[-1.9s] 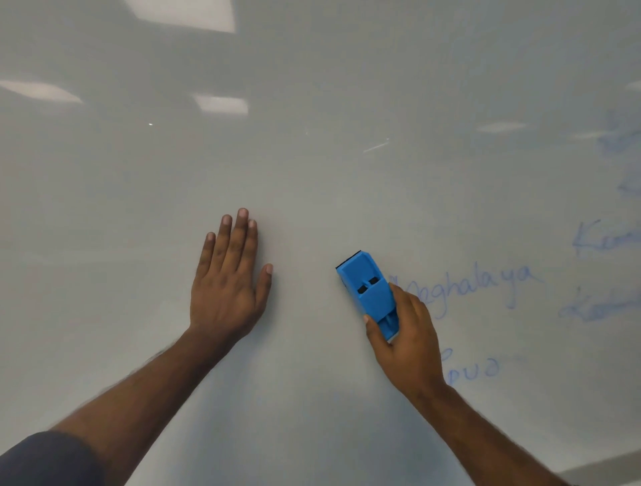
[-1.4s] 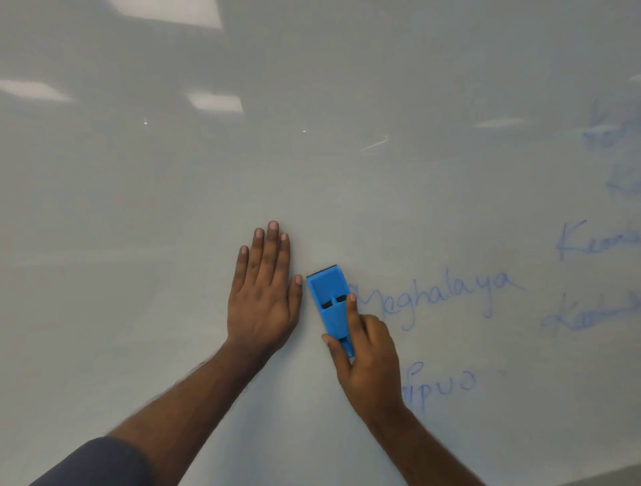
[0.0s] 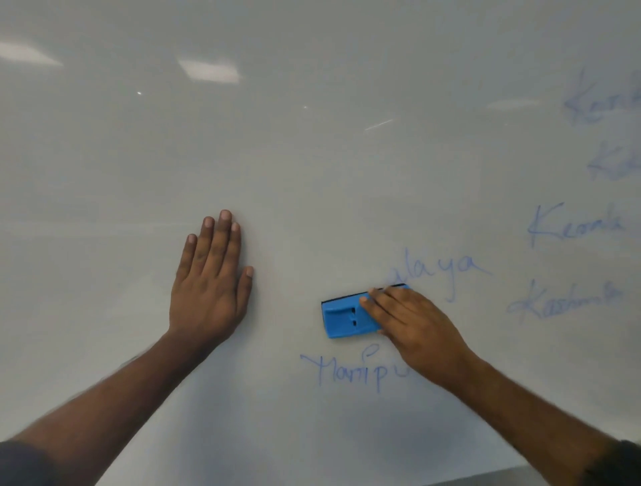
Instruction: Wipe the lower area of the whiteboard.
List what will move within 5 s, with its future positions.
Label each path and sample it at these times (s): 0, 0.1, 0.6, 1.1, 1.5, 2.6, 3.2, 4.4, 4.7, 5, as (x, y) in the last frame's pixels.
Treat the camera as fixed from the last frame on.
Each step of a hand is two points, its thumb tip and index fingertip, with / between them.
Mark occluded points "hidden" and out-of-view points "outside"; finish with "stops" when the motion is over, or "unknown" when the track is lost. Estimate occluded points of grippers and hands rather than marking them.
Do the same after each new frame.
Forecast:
blue whiteboard eraser: (365, 312) (381, 290) (399, 307) (440, 249) (478, 262) (403, 344) (377, 358) (339, 361) (394, 372) (383, 329)
left hand: (244, 265)/(227, 221) (247, 264)/(230, 219) (310, 240)/(298, 197) (311, 243)/(297, 201) (310, 245)/(297, 203) (301, 263)/(291, 222) (268, 311)/(256, 272) (261, 326)/(246, 293) (262, 327)/(246, 294) (300, 326)/(289, 290)
right hand: (384, 325)/(367, 296) (402, 303)/(391, 271) (422, 319)/(404, 291) (455, 266)/(458, 233) (489, 277)/(496, 246) (426, 356)/(412, 328) (396, 370)/(381, 344) (352, 373)/(350, 346) (409, 382)/(402, 356) (395, 344)/(399, 316)

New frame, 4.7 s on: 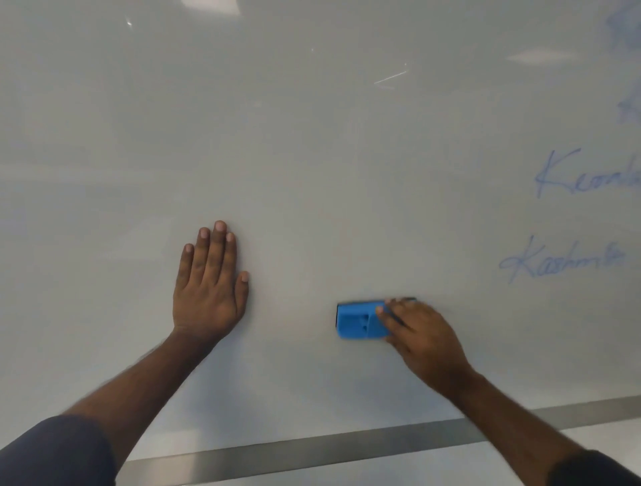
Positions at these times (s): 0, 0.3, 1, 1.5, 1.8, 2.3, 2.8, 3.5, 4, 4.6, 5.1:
blue whiteboard eraser: (375, 319) (366, 274) (476, 300) (339, 334) (391, 311) (493, 178) (589, 107) (632, 28) outside outside outside
left hand: (239, 266)/(221, 229) (278, 267)/(267, 227) (301, 264)/(289, 227) (300, 263)/(289, 228) (300, 265)/(288, 229) (308, 269)/(290, 226) (424, 123)/(418, 53) (588, 4)/outside (570, 22)/outside (595, 25)/outside (590, 33)/outside
right hand: (389, 329)/(384, 304) (377, 291)/(384, 262) (460, 311)/(490, 301) (340, 352)/(350, 325) (400, 325)/(409, 298) (494, 203)/(525, 158) (584, 131)/(631, 78) (619, 38)/outside outside outside outside

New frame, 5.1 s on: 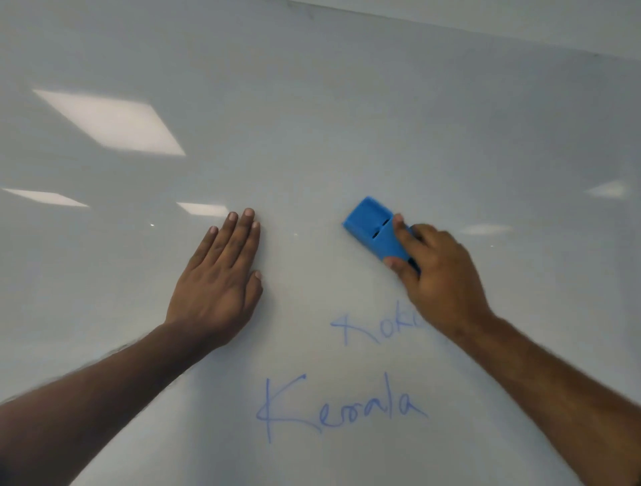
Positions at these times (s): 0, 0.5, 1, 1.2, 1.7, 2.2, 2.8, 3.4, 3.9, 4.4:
blue whiteboard eraser: (387, 238) (406, 274) (377, 217) (379, 276) (465, 302) (442, 267) (414, 316) (374, 372) (493, 376) (457, 334)
left hand: (256, 269)/(250, 222) (261, 281)/(257, 233) (263, 280)/(258, 234) (263, 281)/(256, 234) (263, 283)/(256, 235) (264, 284)/(258, 237) (242, 300)/(239, 252) (231, 311)/(219, 263) (229, 312)/(218, 265) (225, 323)/(214, 274)
right hand: (389, 255)/(399, 218) (417, 295)/(415, 256) (381, 236)/(387, 196) (391, 297)/(385, 255) (468, 326)/(486, 285) (443, 287)/(463, 249) (425, 340)/(425, 294) (389, 394)/(382, 343) (477, 390)/(515, 374) (452, 354)/(483, 317)

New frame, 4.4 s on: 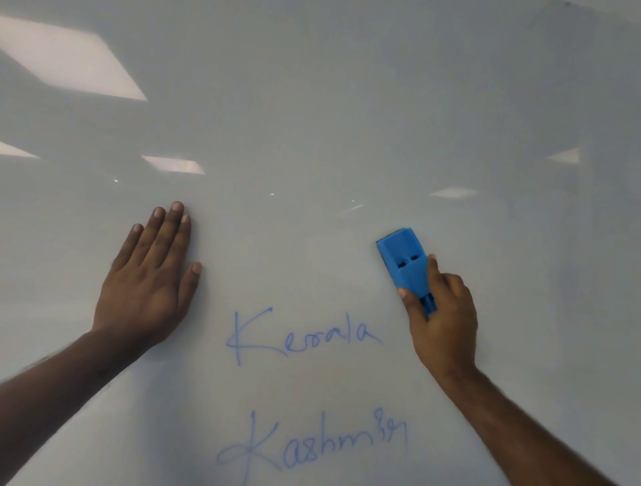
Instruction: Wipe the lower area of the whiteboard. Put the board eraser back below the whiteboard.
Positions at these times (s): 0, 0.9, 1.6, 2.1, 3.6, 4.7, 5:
blue whiteboard eraser: (410, 272) (322, 295) (277, 269) (265, 350) outside (350, 320) (355, 473)
left hand: (193, 261)/(179, 214) (182, 295)/(167, 248) (167, 335)/(149, 288) (157, 352)/(141, 305) (155, 416)/(136, 368) (217, 407)/(198, 362) (216, 409)/(198, 364)
right hand: (404, 288)/(434, 256) (326, 313)/(338, 270) (279, 289)/(294, 245) (275, 369)/(272, 322) outside/(263, 485) (358, 339)/(365, 297) outside/(358, 449)

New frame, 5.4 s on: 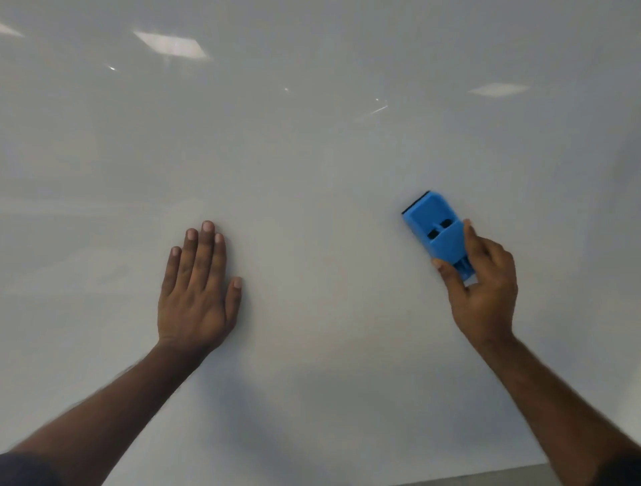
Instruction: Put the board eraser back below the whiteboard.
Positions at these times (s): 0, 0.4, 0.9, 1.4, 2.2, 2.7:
blue whiteboard eraser: (444, 236) (404, 315) (240, 334) (22, 425) outside outside
left hand: (233, 273)/(210, 230) (233, 274)/(211, 232) (177, 311)/(168, 261) outside/(21, 396) outside outside
right hand: (442, 257)/(474, 222) (385, 331)/(419, 318) (237, 356)/(263, 314) (24, 454)/(56, 400) outside outside

